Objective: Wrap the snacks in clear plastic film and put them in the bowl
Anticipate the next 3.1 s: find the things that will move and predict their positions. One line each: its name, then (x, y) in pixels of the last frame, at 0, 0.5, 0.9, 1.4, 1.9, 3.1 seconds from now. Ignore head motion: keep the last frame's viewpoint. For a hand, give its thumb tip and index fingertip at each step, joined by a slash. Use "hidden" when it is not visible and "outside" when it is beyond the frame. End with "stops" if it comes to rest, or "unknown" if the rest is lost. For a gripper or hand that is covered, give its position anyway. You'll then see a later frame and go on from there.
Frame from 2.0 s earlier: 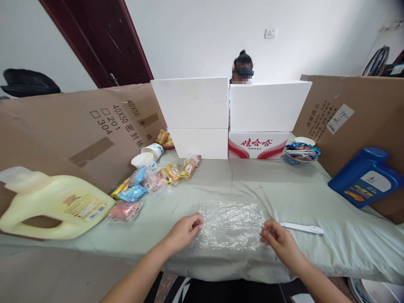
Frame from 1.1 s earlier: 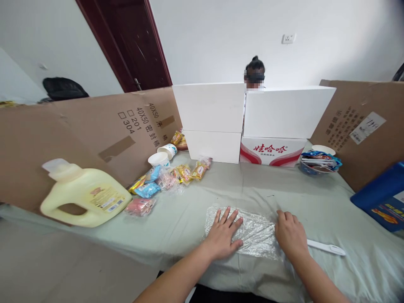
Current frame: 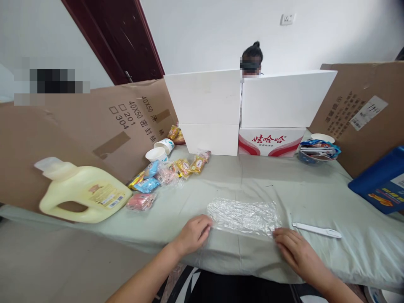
clear plastic film: (243, 218) (242, 213) (240, 213) (260, 243) (255, 224) (240, 212)
left hand: (208, 224)/(213, 227) (214, 202)/(216, 200) (238, 221)/(234, 203) (246, 223)/(244, 210) (254, 234)/(256, 215) (164, 151)/(159, 149)
right hand: (280, 242)/(274, 241) (271, 209)/(270, 207) (243, 229)/(243, 206) (292, 276)/(278, 264) (265, 247)/(256, 251) (243, 205)/(242, 205)

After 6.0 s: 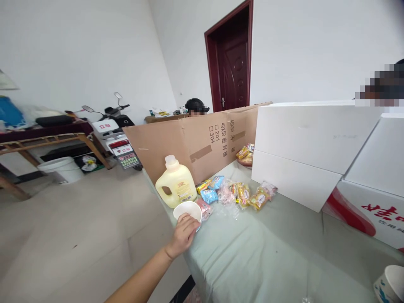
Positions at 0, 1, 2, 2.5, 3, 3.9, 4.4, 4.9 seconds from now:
translucent red plastic dish: (246, 161) (246, 161) (241, 164) (240, 170) (282, 276) (279, 271) (246, 216) (237, 210)
bunch of colorful snack packets: (246, 153) (246, 153) (239, 155) (238, 158) (282, 254) (279, 250) (246, 211) (237, 215)
pink pastry in clear wrapper: hidden hidden hidden hidden (287, 297) (287, 291) (253, 225) (250, 231)
left hand: (195, 225)/(201, 227) (231, 185)/(233, 180) (237, 165)/(234, 163) (226, 179)/(224, 173) (246, 273)/(247, 269) (277, 302)/(306, 253) (248, 241)/(245, 192) (252, 238)/(231, 201)

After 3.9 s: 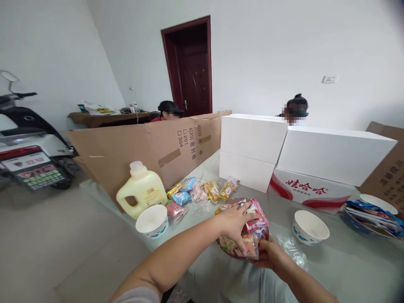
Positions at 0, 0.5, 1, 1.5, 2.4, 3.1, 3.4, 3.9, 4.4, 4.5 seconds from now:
clear plastic film: (292, 251) (292, 251) (292, 251) (292, 251) (292, 251) (292, 251) (292, 251) (296, 256) (297, 260) (301, 268)
translucent red plastic dish: (244, 234) (217, 205) (209, 203) (203, 199) (221, 178) (264, 188) (279, 209) (289, 209) stops
bunch of colorful snack packets: (243, 221) (217, 201) (210, 207) (208, 211) (219, 194) (218, 186) (218, 186) (218, 193) stops
pink pastry in clear wrapper: (249, 246) (223, 210) (221, 215) (225, 212) (231, 208) (231, 203) (234, 203) (255, 218) (250, 219) (240, 218)
left hand: (243, 253)/(258, 217) (221, 223)/(216, 186) (224, 221)/(205, 195) (226, 217)/(207, 201) (229, 207)/(220, 184) (233, 198)/(224, 181) (235, 198)/(228, 182) (264, 237)/(270, 232) (264, 232)/(268, 223) (254, 228)/(253, 222)
right hand: (254, 242)/(253, 233) (224, 196)/(228, 190) (220, 193)/(223, 187) (220, 192)/(216, 179) (238, 177)/(236, 165) (264, 198)/(268, 196) (277, 217)/(278, 219) (302, 236)/(299, 235) (292, 281)/(294, 254) (294, 298)/(296, 266)

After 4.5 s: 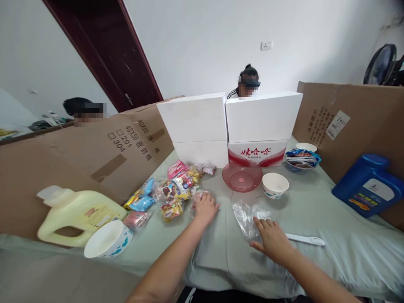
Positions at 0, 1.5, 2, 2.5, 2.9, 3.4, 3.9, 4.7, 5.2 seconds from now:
clear plastic film: (247, 219) hidden (244, 234) (247, 237) (238, 233) (234, 242) (258, 252) (249, 233) (246, 227)
pink pastry in clear wrapper: (202, 200) (192, 201) (163, 230) stops
left hand: (217, 204)/(217, 199) (199, 207)/(202, 199) (154, 234)/(149, 230) (227, 221)/(227, 214) (202, 227)/(211, 224) (227, 240)/(230, 231) (250, 250)/(255, 236) (242, 249)/(244, 227) (245, 245)/(252, 243)

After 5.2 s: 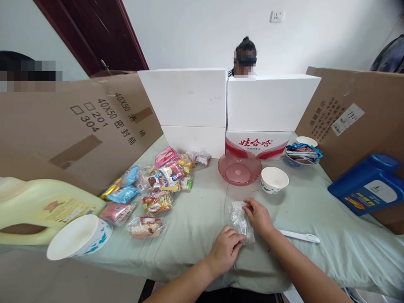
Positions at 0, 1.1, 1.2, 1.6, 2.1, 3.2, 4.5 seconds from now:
clear plastic film: (241, 222) (246, 230) (247, 230) (246, 230) (246, 231) (246, 232) hidden
left hand: (240, 243)/(248, 240) (242, 229)/(249, 220) (241, 228)/(249, 220) (241, 228)/(250, 219) (240, 230)/(250, 219) (240, 234)/(246, 234) (238, 231)/(243, 231)
right hand: (245, 206)/(243, 202) (257, 252)/(256, 248) (260, 248)/(258, 242) (255, 246)/(252, 227) (256, 252)/(248, 236) (253, 253)/(247, 252) (240, 225)/(236, 210)

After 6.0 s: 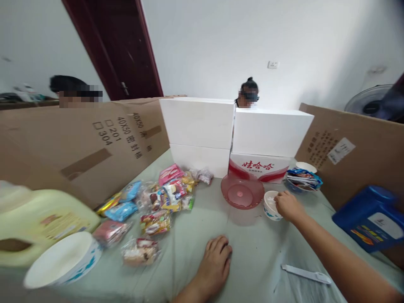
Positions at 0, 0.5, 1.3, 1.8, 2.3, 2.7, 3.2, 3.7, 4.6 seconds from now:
clear plastic film: hidden hidden (237, 263) (234, 262) (246, 264) (236, 260) (235, 259) (238, 251) (239, 266)
light blue snack packet: hidden hidden (236, 262) (233, 260) (244, 261) (233, 259) (234, 259) (237, 260) (224, 289)
left hand: (224, 261)/(232, 252) (198, 220)/(199, 210) (222, 259)/(232, 259) (227, 272)/(227, 258) (241, 271)/(242, 260) (196, 249)/(196, 248) (220, 248)/(226, 251) (229, 255)/(235, 248) (219, 258)/(223, 253)
right hand: (276, 202)/(275, 203) (276, 207)/(274, 207) (290, 267)/(284, 263) (251, 265)/(244, 263) (251, 277)/(250, 245) (280, 269)/(270, 268) (255, 255)/(249, 255) (248, 252)/(237, 245) (231, 288)/(231, 265)

